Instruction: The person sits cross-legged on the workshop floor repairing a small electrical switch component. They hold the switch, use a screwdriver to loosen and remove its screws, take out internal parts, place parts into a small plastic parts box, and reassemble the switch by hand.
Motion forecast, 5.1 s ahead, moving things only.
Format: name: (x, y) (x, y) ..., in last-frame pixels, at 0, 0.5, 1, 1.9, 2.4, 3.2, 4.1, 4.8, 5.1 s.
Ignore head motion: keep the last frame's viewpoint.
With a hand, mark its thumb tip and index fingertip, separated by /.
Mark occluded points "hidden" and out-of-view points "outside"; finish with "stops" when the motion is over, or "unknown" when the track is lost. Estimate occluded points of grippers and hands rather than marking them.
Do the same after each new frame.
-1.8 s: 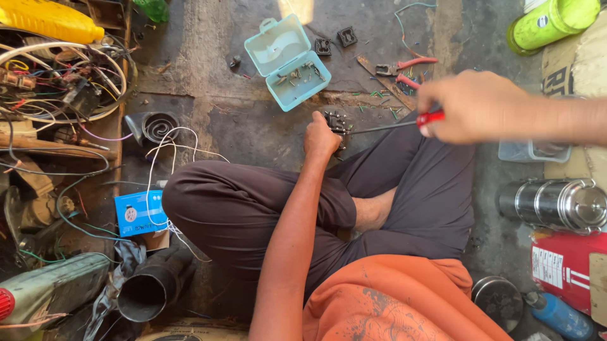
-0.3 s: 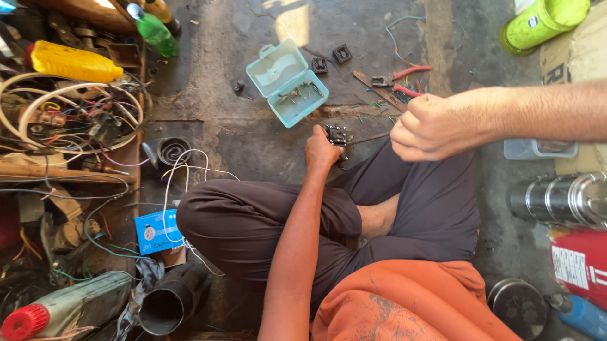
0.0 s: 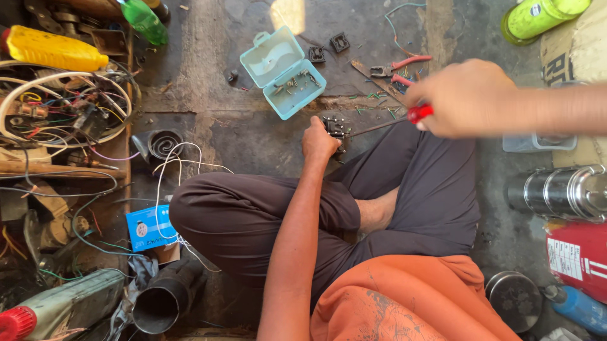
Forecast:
red-handled screwdriver: (410, 117) (393, 127) (414, 127) (401, 116) (393, 127) (398, 122) (404, 124) (414, 125) (397, 128)
right hand: (427, 128)/(424, 111) (435, 136)/(414, 130) (422, 122)/(440, 133) (407, 110)/(440, 117) (433, 122)/(427, 111) (441, 129)/(419, 121) (442, 128)/(417, 112) (429, 122)/(428, 114) (443, 135)/(422, 129)

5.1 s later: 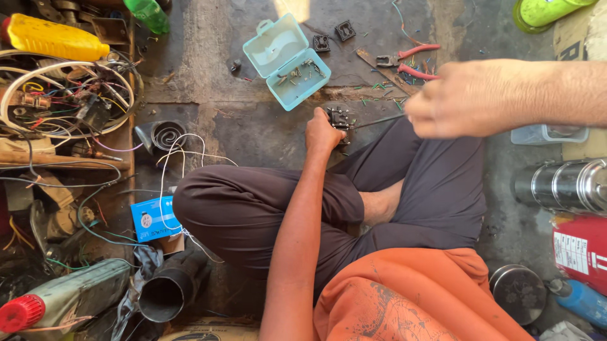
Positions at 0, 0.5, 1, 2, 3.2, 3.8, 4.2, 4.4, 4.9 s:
red-handled screwdriver: (404, 115) (403, 105) (399, 111) (397, 114) (413, 130) (412, 130) (423, 122) (427, 120) (388, 128)
left hand: (345, 134)/(325, 119) (346, 135)/(325, 120) (346, 133)/(326, 118) (333, 134)/(326, 122) (332, 147)/(327, 142) (332, 145)/(328, 142) (330, 145)/(323, 135) (336, 145)/(333, 136) (334, 144)/(333, 135)
right hand: (452, 122)/(430, 116) (424, 111)/(411, 99) (440, 113)/(421, 105) (419, 105)/(432, 87) (431, 131)/(464, 114) (431, 130)/(465, 114) (449, 114)/(482, 98) (452, 113)/(484, 95) (412, 128)/(410, 113)

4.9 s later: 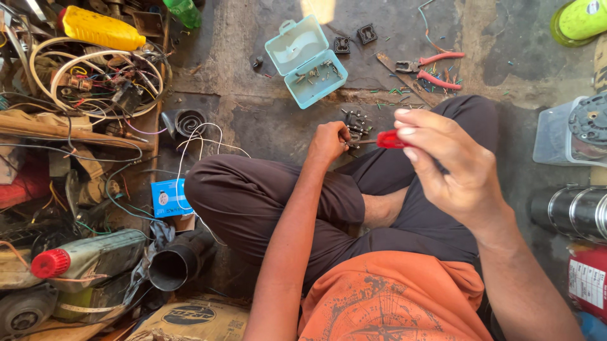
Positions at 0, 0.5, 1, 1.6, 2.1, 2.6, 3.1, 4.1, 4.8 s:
red-handled screwdriver: (381, 140) (388, 140) (393, 147) (391, 143) (392, 142) (390, 142) (393, 145) (387, 137) (387, 141)
right hand: (406, 142)/(403, 129) (410, 144)/(410, 119) (408, 145)/(421, 119) (420, 151)/(430, 127) (417, 152)/(440, 125) (414, 148)/(421, 125) (411, 147)/(425, 118) (402, 140)/(417, 112) (399, 138)/(410, 109)

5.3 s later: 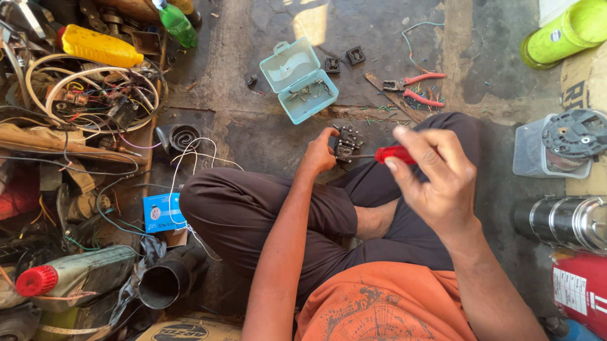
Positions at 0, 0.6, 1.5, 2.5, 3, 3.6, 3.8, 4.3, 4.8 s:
red-handled screwdriver: (378, 155) (375, 153) (382, 157) (379, 157) (383, 160) (389, 160) (388, 165) (392, 154) (386, 153)
left hand: (330, 159)/(336, 134) (330, 160)/(336, 134) (331, 159)/(337, 134) (332, 162)/(336, 135) (343, 169)/(351, 125) (347, 171)/(348, 123) stops
right hand: (393, 157)/(403, 126) (394, 158)/(397, 135) (398, 160)/(410, 135) (391, 162)/(406, 133) (408, 179)/(401, 152) (435, 166)/(407, 156) (417, 182)/(420, 158) (407, 157)/(419, 150) (418, 164)/(411, 148)

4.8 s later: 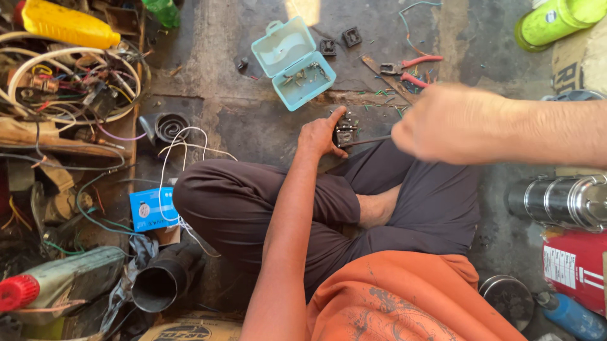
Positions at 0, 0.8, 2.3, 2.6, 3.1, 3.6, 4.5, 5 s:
red-handled screwdriver: (391, 137) (398, 137) (408, 135) (385, 137) (394, 132) (402, 127) (391, 135) (408, 135)
right hand: (424, 149)/(417, 132) (407, 148)/(420, 129) (429, 146)/(425, 118) (415, 142)/(404, 128) (426, 140)/(417, 125) (416, 139)/(415, 111) (423, 146)/(404, 128) (416, 144)/(416, 127)

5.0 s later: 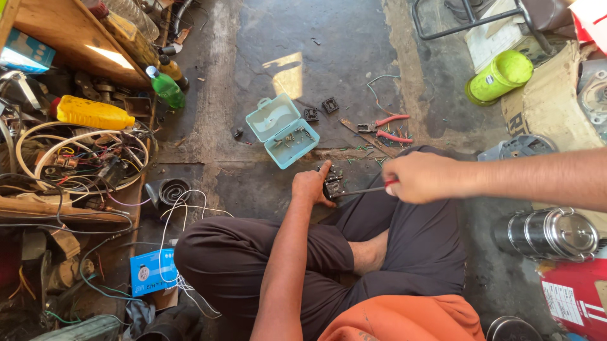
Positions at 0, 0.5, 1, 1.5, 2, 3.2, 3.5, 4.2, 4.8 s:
red-handled screwdriver: (386, 187) (369, 187) (373, 184) (382, 187) (370, 189) (378, 174) (379, 171) (367, 169) (359, 169)
left hand: (332, 209)/(326, 159) (336, 208)/(326, 159) (336, 207)/(325, 160) (337, 209)/(327, 163) (337, 209)/(326, 161) (321, 191)/(331, 183) (322, 190)/(332, 181) (329, 187)/(332, 181) (332, 206)/(324, 165)
right hand: (394, 194)/(392, 179) (398, 197)/(388, 184) (397, 192)/(382, 175) (394, 192)/(410, 189) (392, 195)/(387, 182) (390, 184)/(394, 174) (392, 180)/(395, 169) (396, 166)/(383, 157) (392, 168)/(379, 162)

